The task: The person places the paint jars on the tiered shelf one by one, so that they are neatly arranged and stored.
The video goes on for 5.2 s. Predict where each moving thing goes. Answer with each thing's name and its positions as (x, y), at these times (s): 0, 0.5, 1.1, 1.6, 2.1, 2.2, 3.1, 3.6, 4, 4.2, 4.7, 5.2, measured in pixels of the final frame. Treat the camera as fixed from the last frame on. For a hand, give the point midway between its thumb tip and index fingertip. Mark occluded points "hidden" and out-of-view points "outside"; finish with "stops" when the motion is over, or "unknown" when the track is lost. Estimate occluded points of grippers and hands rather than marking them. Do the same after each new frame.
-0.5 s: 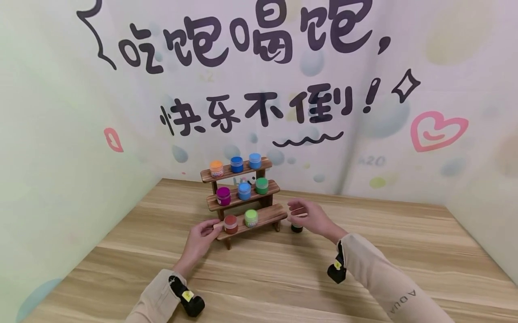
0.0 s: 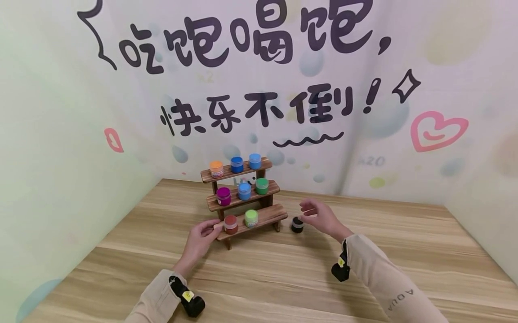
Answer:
black paint jar: (297, 224) (297, 224) (298, 224) (299, 224) (301, 225) (302, 225) (291, 219) (275, 212) (270, 212) stops
right hand: (298, 211) (298, 218) (295, 222) (296, 223) (299, 222) (299, 223) (289, 216) (273, 209) (268, 210) stops

